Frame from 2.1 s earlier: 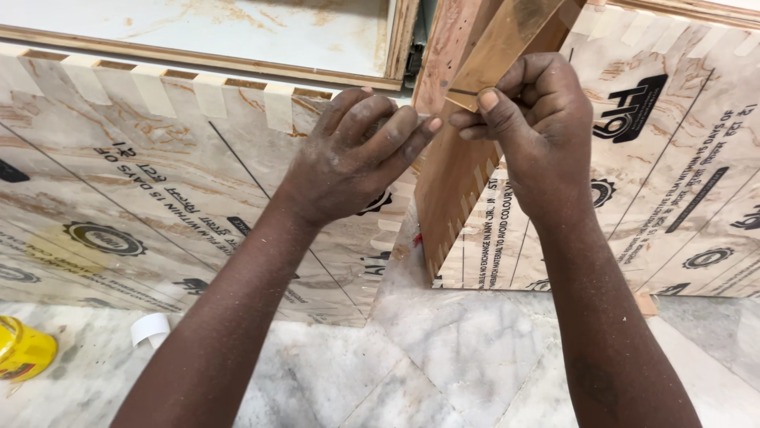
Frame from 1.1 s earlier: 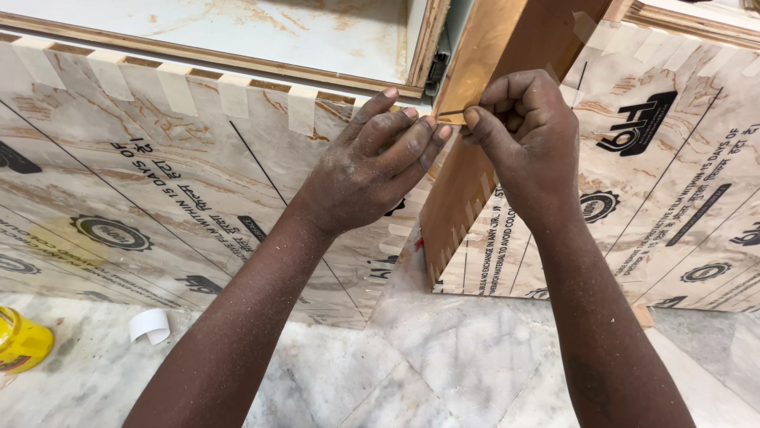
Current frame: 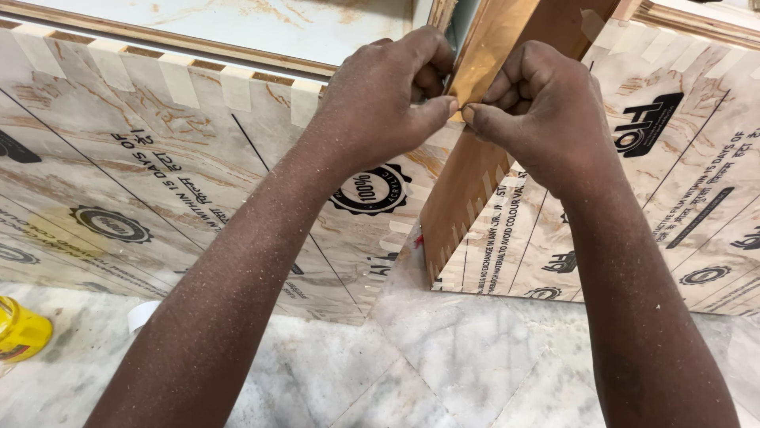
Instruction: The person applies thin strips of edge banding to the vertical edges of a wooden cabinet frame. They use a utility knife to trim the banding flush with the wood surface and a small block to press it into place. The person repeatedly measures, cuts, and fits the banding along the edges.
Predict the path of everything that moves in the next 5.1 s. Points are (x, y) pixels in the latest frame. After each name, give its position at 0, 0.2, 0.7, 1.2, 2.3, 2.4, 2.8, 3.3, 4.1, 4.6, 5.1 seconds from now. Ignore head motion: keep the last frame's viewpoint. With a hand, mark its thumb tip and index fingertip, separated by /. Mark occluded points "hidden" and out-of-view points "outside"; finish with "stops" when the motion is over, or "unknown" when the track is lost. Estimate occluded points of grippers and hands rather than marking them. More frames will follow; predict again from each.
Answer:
gold edge banding strip: (496, 32) (497, 36) outside outside outside outside outside outside outside outside outside
left hand: (454, 107)/(442, 75) (456, 116)/(442, 80) (457, 113)/(437, 80) (454, 123)/(441, 97) (451, 129)/(435, 98) (451, 128)/(436, 98) (455, 129)/(435, 98) (452, 130)/(436, 92) outside outside (525, 5)/outside
right hand: (466, 111)/(500, 102) (472, 113)/(499, 100) (493, 66)/(522, 61) outside (498, 67)/(526, 74) (497, 68)/(523, 74) (498, 65)/(515, 73) (488, 96)/(511, 100) (479, 109)/(494, 105) (476, 109)/(498, 112) (484, 112)/(498, 115)

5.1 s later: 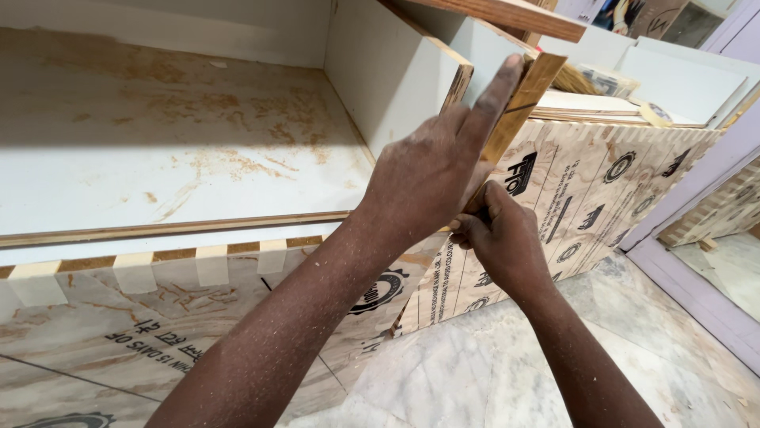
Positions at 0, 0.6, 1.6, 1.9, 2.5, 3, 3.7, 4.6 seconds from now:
gold edge banding strip: (505, 134) (501, 128) (467, 140) (460, 141) (462, 143) (458, 144) (424, 140) (408, 144)
left hand: (486, 156)/(505, 70) (465, 224)/(500, 164) (445, 231)/(481, 156) (438, 237)/(475, 153) (441, 239)/(478, 157) (442, 238)/(472, 159) (425, 238)/(440, 166) (419, 236)/(425, 167)
right hand: (458, 213)/(469, 214) (454, 218)/(459, 203) (441, 233)/(446, 233) (437, 235)/(441, 233) (438, 236)/(442, 235) (440, 236)/(442, 235) (440, 236)/(446, 208) (432, 248)/(434, 221)

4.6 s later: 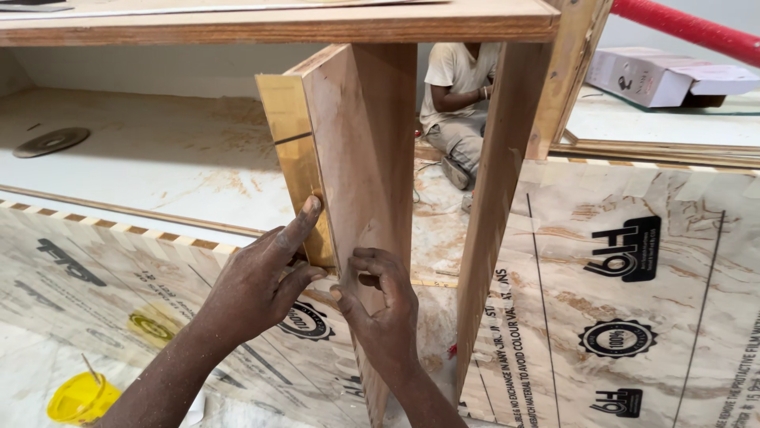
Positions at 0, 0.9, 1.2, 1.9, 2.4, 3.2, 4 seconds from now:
gold edge banding strip: (300, 174) (300, 169) (307, 173) (314, 173) (336, 175) stops
left hand: (319, 273)/(311, 199) (321, 275)/(314, 197) (322, 275)/(316, 198) (320, 277)/(321, 198) (321, 278)/(330, 197) (311, 274)/(330, 216) (304, 271)/(324, 220)
right hand: (332, 291)/(354, 263) (342, 312)/(356, 290) (342, 314)/(356, 293) (341, 316)/(355, 298) (359, 273)/(363, 265) (320, 165)/(343, 161) (340, 174)/(355, 174)

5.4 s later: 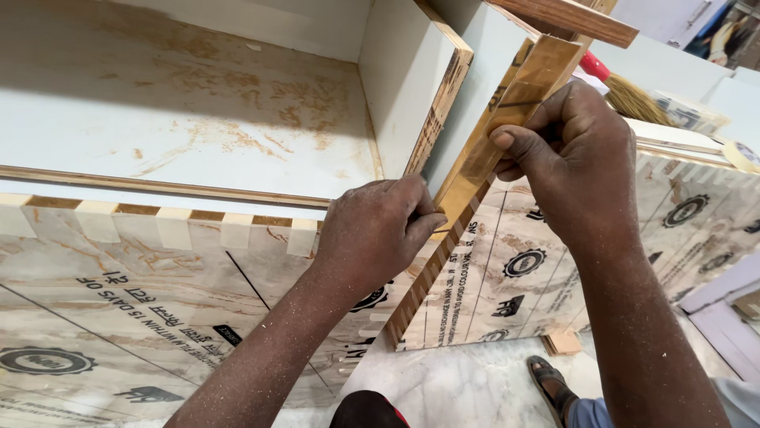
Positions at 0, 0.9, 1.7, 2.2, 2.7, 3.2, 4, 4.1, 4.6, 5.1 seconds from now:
gold edge banding strip: (496, 128) (492, 143) (491, 141) (489, 147) (493, 145) (492, 146) (495, 139) (494, 139) (491, 143) (488, 147)
left hand: (441, 224)/(420, 216) (445, 226)/(422, 222) (425, 231)/(417, 223) (426, 228)/(423, 212) (420, 230)/(433, 187) (417, 227)/(422, 216) (420, 235)/(418, 222) (420, 234)/(418, 222) (423, 238)/(420, 225) (412, 224)/(458, 136)

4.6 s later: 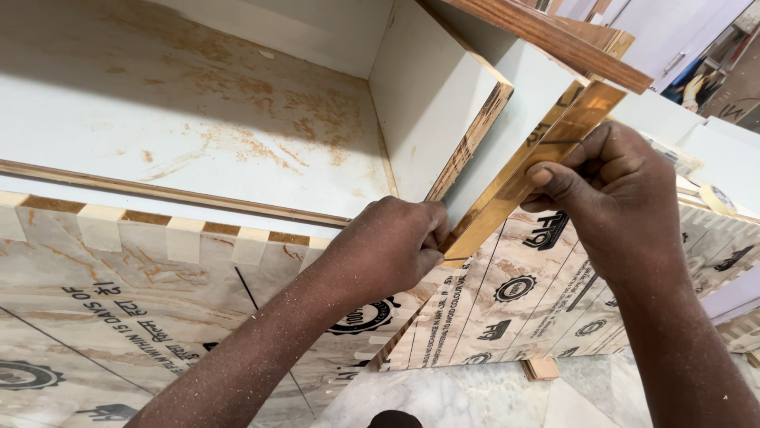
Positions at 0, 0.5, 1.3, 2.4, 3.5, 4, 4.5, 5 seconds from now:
gold edge banding strip: (520, 174) (519, 178) (526, 176) (518, 184) (514, 184) (475, 215) (453, 225) (442, 229)
left hand: (441, 263)/(437, 249) (432, 249)/(490, 164) (432, 251)/(509, 172) (569, 130)/(550, 91) (497, 201)/(537, 157) (447, 257)/(498, 199) (428, 252)/(439, 218) (429, 253)/(431, 221)
right hand: (540, 164)/(557, 164) (540, 166)/(556, 166) (543, 168)/(559, 169) (534, 168)/(556, 168) (488, 208)/(521, 184) (445, 260)/(469, 242) (419, 303)/(451, 274) (401, 302)/(448, 270)

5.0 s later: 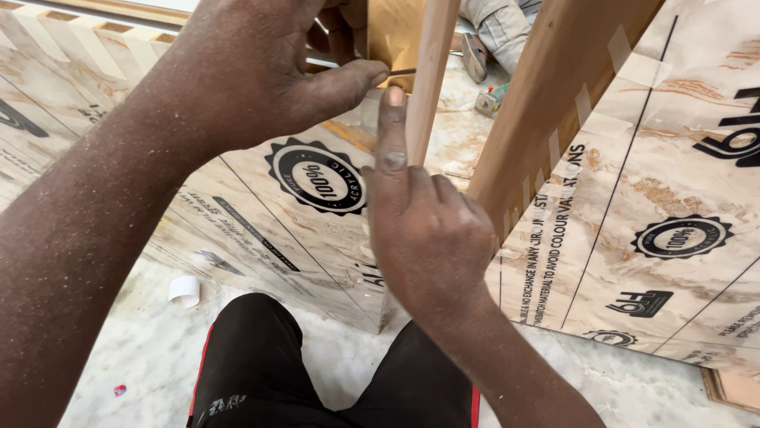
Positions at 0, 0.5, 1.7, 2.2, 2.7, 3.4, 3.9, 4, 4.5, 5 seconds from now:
gold edge banding strip: (395, 30) (392, 22) (507, 3) hidden hidden hidden hidden hidden outside outside
left hand: (374, 74)/(367, 9) (371, 75)/(366, 2) (361, 113)/outside unknown
right hand: (361, 164)/(399, 100) (322, 188)/(390, 110) (439, 163)/(454, 163) unknown

